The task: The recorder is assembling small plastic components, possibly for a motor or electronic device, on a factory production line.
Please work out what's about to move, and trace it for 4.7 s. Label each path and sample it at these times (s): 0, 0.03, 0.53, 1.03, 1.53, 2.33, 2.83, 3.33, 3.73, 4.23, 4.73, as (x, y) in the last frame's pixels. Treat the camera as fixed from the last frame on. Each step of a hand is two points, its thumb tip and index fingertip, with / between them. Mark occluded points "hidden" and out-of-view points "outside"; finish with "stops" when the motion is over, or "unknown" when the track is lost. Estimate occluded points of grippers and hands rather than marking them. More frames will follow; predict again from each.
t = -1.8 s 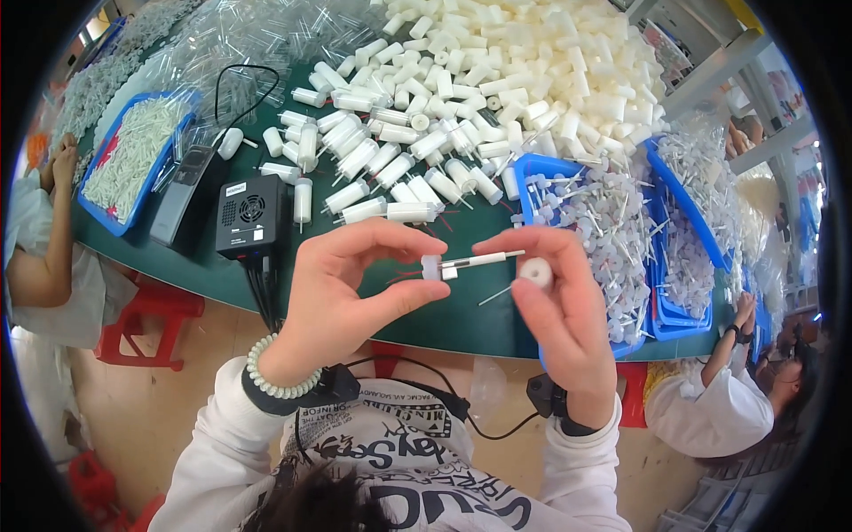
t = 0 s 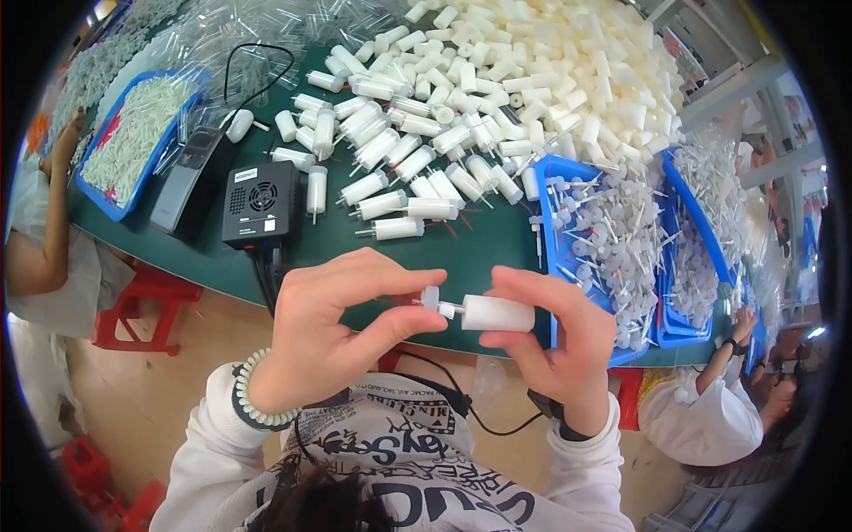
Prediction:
white foam cylinder: (498, 314) (497, 313) (349, 278) (287, 271) (387, 271) (424, 306) (448, 283) (435, 296) (441, 337) (442, 352) (458, 348)
grey cap with stem and wires: (433, 301) (433, 301) (304, 283) (265, 244) (340, 281) (381, 308) (428, 266) (478, 286) (483, 326) (488, 343) (504, 343)
clear plastic tube: hidden hidden hidden (326, 63) (472, 280) (480, 313) (450, 285) (430, 298) (436, 338) (438, 353) (454, 349)
left hand: (419, 321)/(431, 278) (417, 320)/(427, 276) (257, 281)/(236, 227) (201, 245)/(207, 214) (320, 297)/(317, 249) (395, 327)/(409, 291) (423, 308)/(432, 253) (431, 318)/(436, 266) (440, 348)/(454, 305) (439, 376)/(448, 324) (469, 384)/(487, 341)
right hand: (480, 332)/(498, 279) (477, 330)/(496, 280) (316, 311)/(283, 177) (333, 67)/(340, 55) (424, 305)/(402, 244) (461, 340)/(449, 287) (442, 305)/(445, 271) (467, 302)/(474, 268) (464, 344)/(474, 315) (482, 366)/(488, 334) (503, 379)/(516, 348)

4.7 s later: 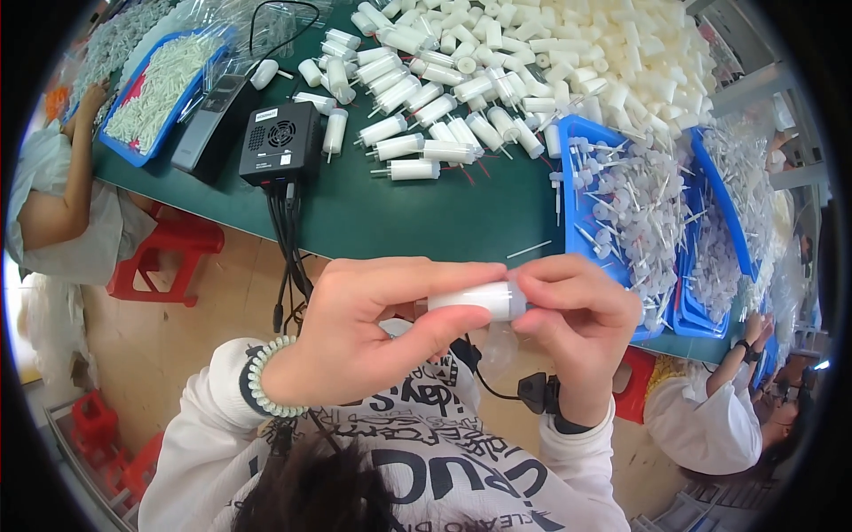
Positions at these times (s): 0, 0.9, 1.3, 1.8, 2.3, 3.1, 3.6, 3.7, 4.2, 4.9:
white foam cylinder: (469, 302) (485, 318) (487, 299) (437, 259) (440, 249) (400, 95) (327, 231) (327, 231) (327, 231) (334, 228)
grey cap with stem and wires: (516, 301) (522, 315) (527, 303) (478, 259) (486, 255) (433, 96) (331, 252) (331, 252) (331, 252) (341, 249)
clear plastic tube: (465, 302) (483, 317) (484, 299) (434, 258) (436, 248) (397, 96) (327, 229) (327, 229) (327, 229) (333, 226)
left hand: (469, 322)/(491, 277) (508, 307)/(543, 273) (512, 305)/(541, 263) (454, 231)/(476, 215) (459, 228)/(468, 206) (429, 100)/(430, 76) unknown
right hand: (506, 323)/(521, 289) (552, 322)/(561, 294) (546, 314)/(558, 283) (496, 250)/(497, 221) (496, 235)/(509, 195) (518, 164)/(542, 112) (615, 189)/(619, 180) (620, 197)/(623, 195) (608, 185)/(617, 177) (623, 100)/(619, 99)

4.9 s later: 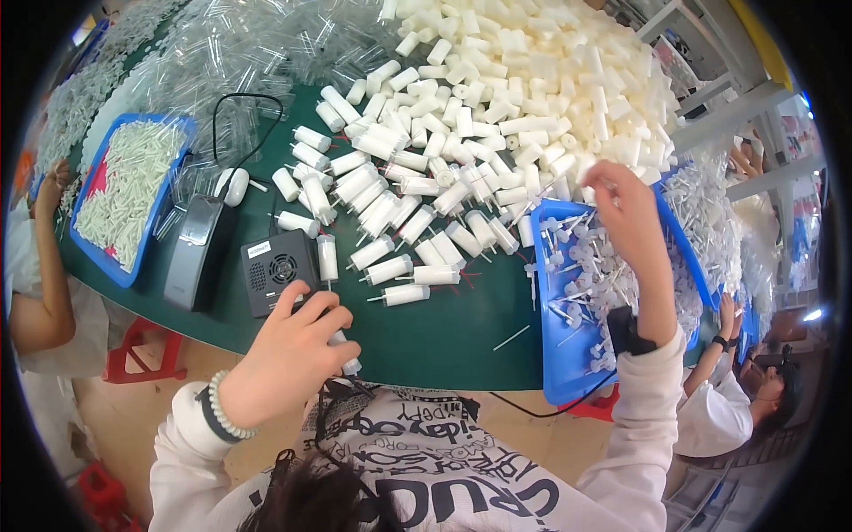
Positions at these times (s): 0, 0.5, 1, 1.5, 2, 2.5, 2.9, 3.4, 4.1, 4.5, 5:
white foam cylinder: (341, 350) (353, 306) stops
grey cap with stem and wires: (351, 367) (367, 312) stops
clear plastic tube: (339, 347) (352, 304) stops
white foam cylinder: hidden (534, 181) (502, 366) (473, 393) (454, 410) (441, 420) (465, 413) (445, 397) (444, 422) (413, 392) (339, 357)
grey cap with stem and wires: hidden (570, 180) (528, 331) (514, 333) (488, 381) (467, 416) (499, 413) (503, 439) (507, 424) (450, 387) (400, 349)
left hand: (331, 370)/(350, 351) (355, 324)/(369, 280) (453, 351)/(468, 315) (425, 334)/(438, 331) (390, 342)/(398, 335) (413, 396)/(418, 372) (458, 432)/(475, 402) (447, 406)/(458, 385) (455, 428)/(464, 407) (415, 399)/(418, 379) (357, 365)/(353, 339)
right hand: (593, 185)/(589, 183) (544, 187)/(544, 182) (509, 342)/(496, 316) (504, 337)/(495, 324) (459, 384)/(457, 375) (447, 426)/(449, 410) (460, 421)/(472, 396) (495, 442)/(484, 433) (490, 436)/(516, 414) (439, 395)/(466, 382) (381, 359)/(418, 346)

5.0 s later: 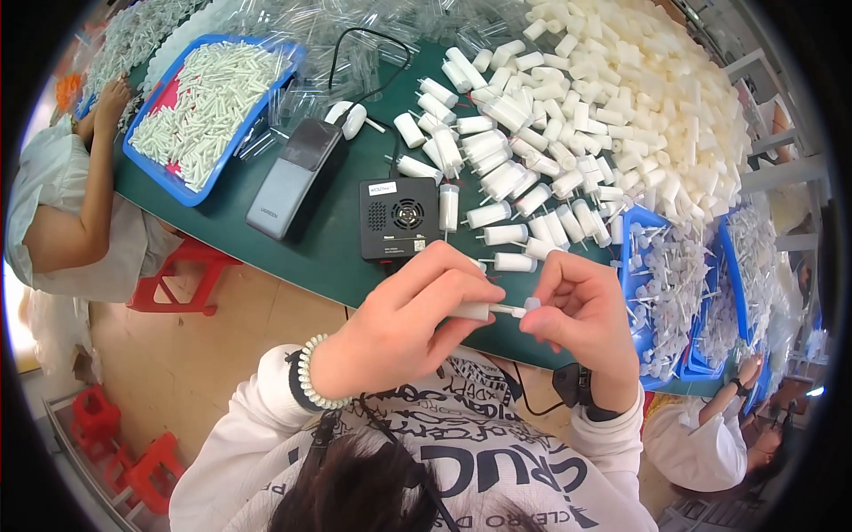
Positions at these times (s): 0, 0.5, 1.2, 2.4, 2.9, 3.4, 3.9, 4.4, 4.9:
white foam cylinder: (469, 310) (478, 295) (457, 262) (480, 282) (571, 317) (577, 341) (590, 352) (621, 364) (587, 374)
grey cap with stem and wires: (531, 310) (523, 293) (475, 256) (471, 256) (539, 315) (547, 339) (565, 352) (601, 361) (608, 367)
clear plastic tube: hidden hidden hidden (640, 285) (627, 309) (614, 350) (614, 352) (623, 364) (585, 375)
left hand: (479, 321)/(496, 292) (491, 309)/(495, 269) (473, 276)/(469, 235) (498, 301)/(475, 239) (560, 332)/(573, 291) (568, 351)/(581, 323) (576, 360)/(599, 342) (591, 375)/(604, 352) (594, 382)/(610, 349)
right hand: (514, 317)/(545, 310) (509, 311)/(533, 283) (475, 259)/(480, 244) (611, 306)/(622, 268) (620, 332)/(642, 288) (600, 361)/(618, 330) (598, 363)/(606, 332) (606, 377)/(625, 347) (632, 383)/(628, 358)

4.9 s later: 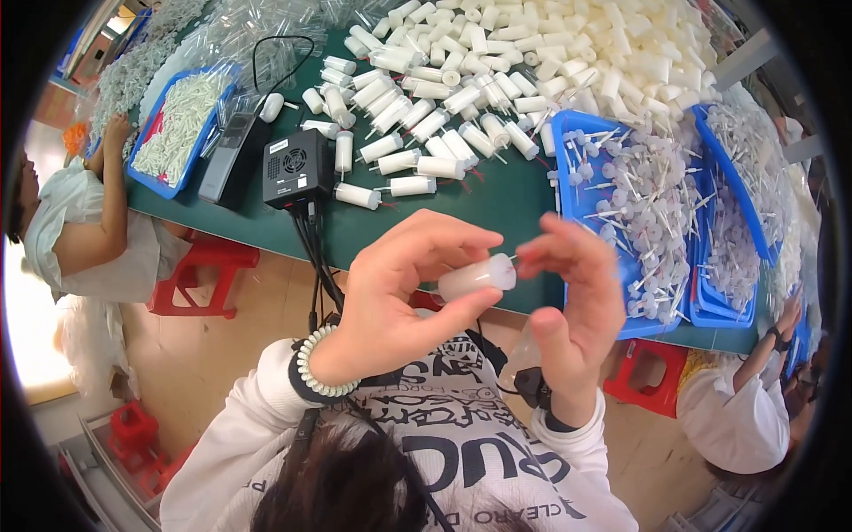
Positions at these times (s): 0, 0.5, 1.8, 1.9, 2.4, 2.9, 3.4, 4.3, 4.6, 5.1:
white foam cylinder: (466, 279) (456, 299) (456, 291) (455, 294) (439, 261) (466, 280) (468, 263) (473, 242) (409, 134) (404, 144)
grey cap with stem and wires: (502, 271) (491, 290) (483, 262) (483, 266) (470, 237) (497, 253) (500, 244) (489, 227) (443, 123) (420, 140)
clear plastic tube: (463, 281) (453, 299) (452, 291) (452, 294) (435, 261) (462, 280) (464, 263) (471, 242) (406, 135) (403, 144)
left hand: (487, 294)/(492, 244) (462, 317)/(464, 268) (459, 295)/(461, 247) (460, 296)/(461, 248) (453, 282)/(455, 215) (458, 298)/(471, 234) (465, 255)/(483, 253) (461, 218)/(480, 250) (419, 139)/(432, 120) (391, 149)/(402, 99)
right hand: (532, 286)/(531, 257) (492, 306)/(498, 270) (487, 299)/(493, 260) (488, 295)/(493, 257) (492, 285)/(496, 231) (506, 273)/(502, 249) (509, 278)/(510, 231) (499, 244)/(500, 229) (559, 209)/(560, 141) (594, 157)/(594, 136)

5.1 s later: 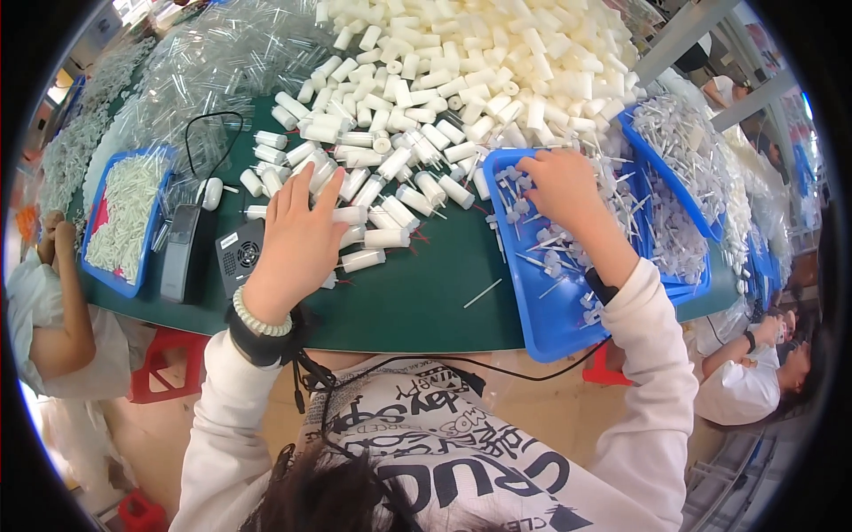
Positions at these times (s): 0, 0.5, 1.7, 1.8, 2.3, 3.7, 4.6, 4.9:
white foam cylinder: hidden (473, 110) (410, 292) (412, 296) (388, 299) (195, 295) (333, 297) (352, 292)
grey cap with stem and wires: (524, 182) (485, 106) (521, 281) (513, 283) (452, 280) (210, 272) hidden hidden
left hand: (336, 224)/(339, 173) (348, 254)/(338, 190) (401, 296)/(415, 265) (401, 299)/(416, 267) (397, 317)/(396, 273) (211, 307)/(190, 287) (345, 318)/(338, 270) (355, 313)/(349, 275)
right hand: (528, 187)/(525, 167) (479, 117)/(475, 100) (519, 295)/(502, 245) (513, 297)/(494, 248) (445, 292)/(441, 265) (270, 106)/(284, 90) (414, 308)/(384, 260) (427, 302)/(402, 258)

